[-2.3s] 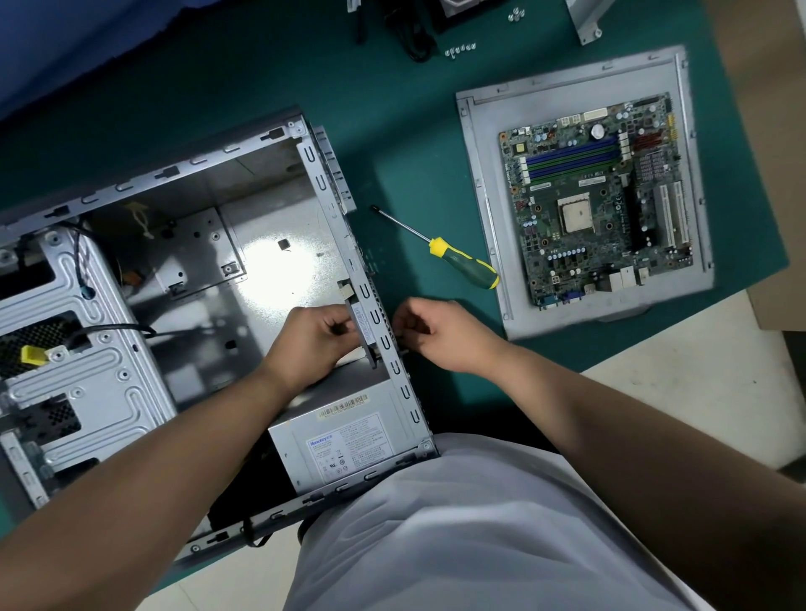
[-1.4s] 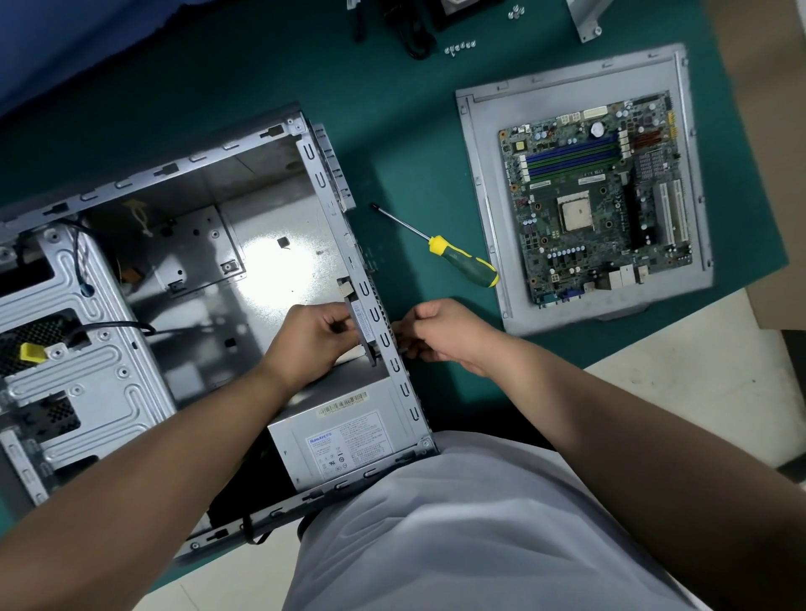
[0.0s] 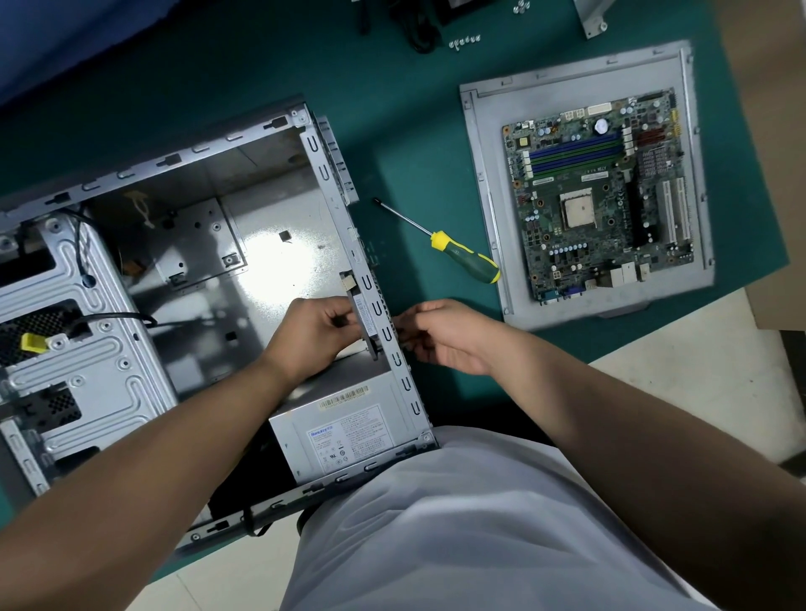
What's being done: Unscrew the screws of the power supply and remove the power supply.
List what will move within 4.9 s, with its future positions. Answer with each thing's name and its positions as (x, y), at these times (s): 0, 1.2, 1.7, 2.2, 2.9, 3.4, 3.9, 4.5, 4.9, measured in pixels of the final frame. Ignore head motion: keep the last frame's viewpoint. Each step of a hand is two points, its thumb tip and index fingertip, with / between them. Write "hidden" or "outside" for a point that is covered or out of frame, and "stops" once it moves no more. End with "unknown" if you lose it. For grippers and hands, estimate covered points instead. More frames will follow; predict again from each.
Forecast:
black port cable with white label: (351, 321) (347, 320) (344, 322) (344, 322) (339, 318) (262, 306) (260, 325) (280, 305) (239, 280)
small silver standoff screw: hidden (412, 282) (442, 122) (465, 46) hidden hidden hidden hidden hidden
left hand: (364, 331)/(372, 327) (362, 332)/(368, 337) (363, 332)/(361, 338) (362, 332)/(361, 336) (365, 335)/(372, 330) (274, 307)/(268, 282) (269, 333)/(265, 320) (257, 320)/(280, 293) (152, 239)/(211, 217)
right hand: (396, 329)/(395, 326) (422, 278)/(415, 268) (445, 120)/(447, 120) (482, 51)/(466, 45) (455, 205)/(459, 186) (371, 260)/(358, 249) (285, 279)/(286, 278) (305, 260)/(334, 262) (298, 252)/(308, 263)

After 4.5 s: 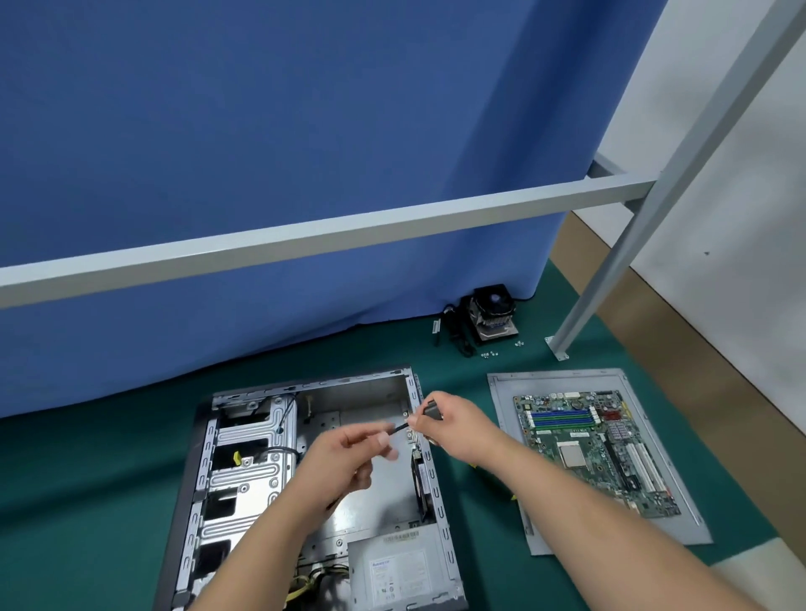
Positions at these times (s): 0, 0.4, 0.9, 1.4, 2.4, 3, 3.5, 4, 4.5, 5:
yellow and green screwdriver: (471, 457) (471, 457) (471, 457) (471, 457) (471, 457) (471, 457) (471, 457) (486, 444) (514, 449) (513, 450)
black port cable with white label: (394, 431) (375, 420) (375, 457) (365, 419) (452, 340) (440, 316) stops
left hand: (385, 433)/(393, 429) (355, 392)/(371, 393) (325, 385)/(337, 419) (297, 369)/(324, 375) (375, 348)/(366, 360) (373, 354)/(361, 377) (381, 360)/(373, 369) (325, 453)/(323, 425) (315, 490)/(316, 467) (303, 491)/(306, 437)
right hand: (408, 415)/(419, 422) (404, 413)/(406, 421) (390, 454)/(391, 457) (395, 424)/(401, 445) (474, 357)/(468, 354) (462, 333)/(462, 334) (467, 415)/(471, 408) (489, 460)/(494, 455) (520, 468)/(527, 452) (396, 425)/(402, 386)

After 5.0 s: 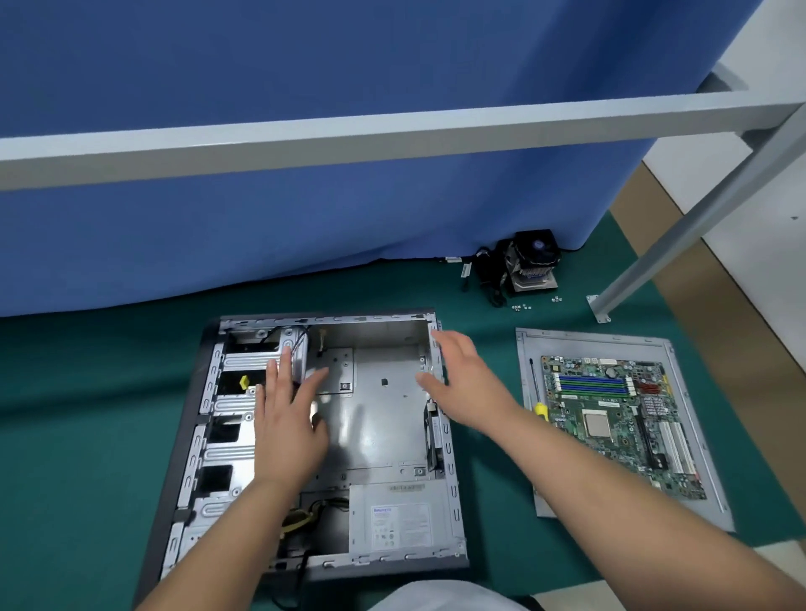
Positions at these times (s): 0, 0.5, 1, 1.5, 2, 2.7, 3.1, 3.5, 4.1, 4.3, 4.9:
open metal computer case: (315, 441) (328, 431) (344, 426) (393, 408) (400, 410) (410, 406) stops
black power lead with white tag: (300, 582) (300, 582) (300, 582) (300, 582) (300, 582) (300, 582) (226, 478) (265, 402) (284, 329) (280, 326) (280, 334)
left hand: (315, 425)/(322, 373) (284, 463)/(284, 383) (302, 416)/(341, 353) (345, 368)/(397, 328) (309, 421)/(314, 359) (298, 373)/(344, 329) (304, 383)/(277, 397) (297, 334)/(294, 333) (277, 313)/(275, 298) (296, 337)/(270, 317) (299, 406)/(307, 372)
right hand: (419, 373)/(430, 332) (423, 390)/(424, 384) (447, 429)/(462, 438) (446, 466)/(460, 473) (497, 380)/(495, 323) (521, 412)/(526, 350) (516, 412)/(525, 350) (515, 413)/(525, 353) (514, 410)/(525, 352) (511, 409)/(524, 352) (517, 410)/(511, 359)

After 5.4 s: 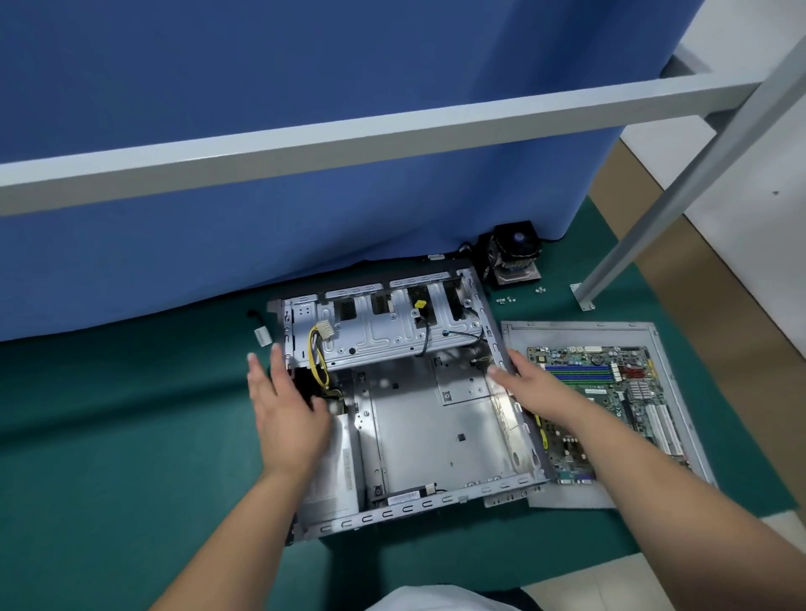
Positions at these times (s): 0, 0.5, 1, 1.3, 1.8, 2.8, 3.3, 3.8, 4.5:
yellow and green screwdriver: (538, 420) (533, 398) (550, 360) (469, 439) outside outside outside outside outside
left hand: (313, 403)/(281, 351) (362, 395)/(357, 356) (367, 396)/(362, 355) (392, 388)/(400, 369) (368, 468)/(372, 459) (352, 531)/(358, 524) (354, 529)/(358, 523) (356, 529)/(360, 526) (363, 567)/(364, 564)
right hand: (490, 368)/(494, 345) (547, 418)/(541, 412) (545, 375)/(547, 373) (476, 448)/(463, 443) (396, 553)/(389, 563) outside outside outside outside

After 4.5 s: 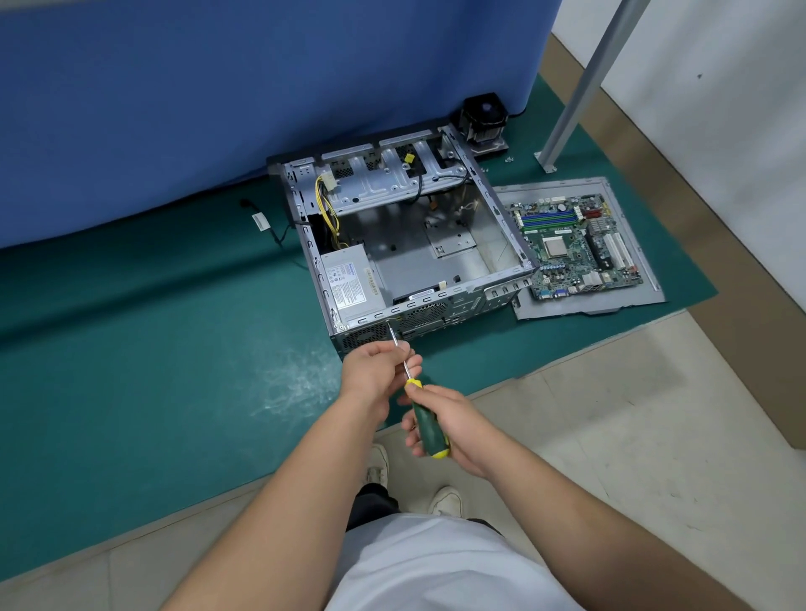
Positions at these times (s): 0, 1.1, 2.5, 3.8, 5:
yellow and green screwdriver: (414, 387) (426, 389) (428, 390) (450, 252) (534, 158)
small silver screw: (390, 325) (390, 325) (400, 327) (412, 266) hidden
left hand: (406, 352)/(406, 352) (424, 354)/(413, 357) (402, 326)/(401, 332) (413, 267)/(408, 268) (469, 159)/(465, 143)
right hand: (406, 389)/(399, 405) (413, 396)/(422, 402) (417, 395)/(423, 402) (417, 261)/(418, 264) (529, 161)/(530, 169)

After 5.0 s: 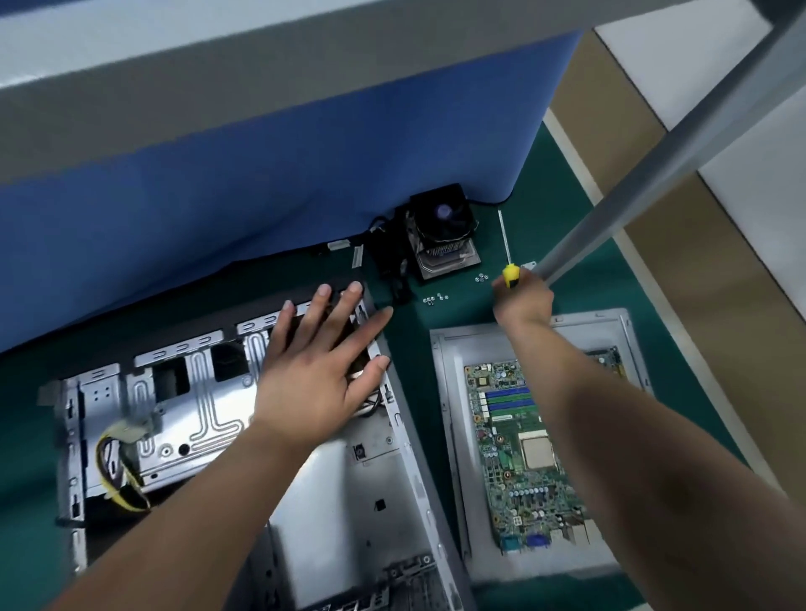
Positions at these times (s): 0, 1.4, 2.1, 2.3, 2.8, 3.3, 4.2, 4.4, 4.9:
yellow and green screwdriver: (511, 273) outside outside outside outside outside outside outside outside
left hand: (375, 353)/(376, 311) outside outside outside outside outside outside outside outside
right hand: (503, 279)/(504, 288) outside outside outside outside outside outside outside outside

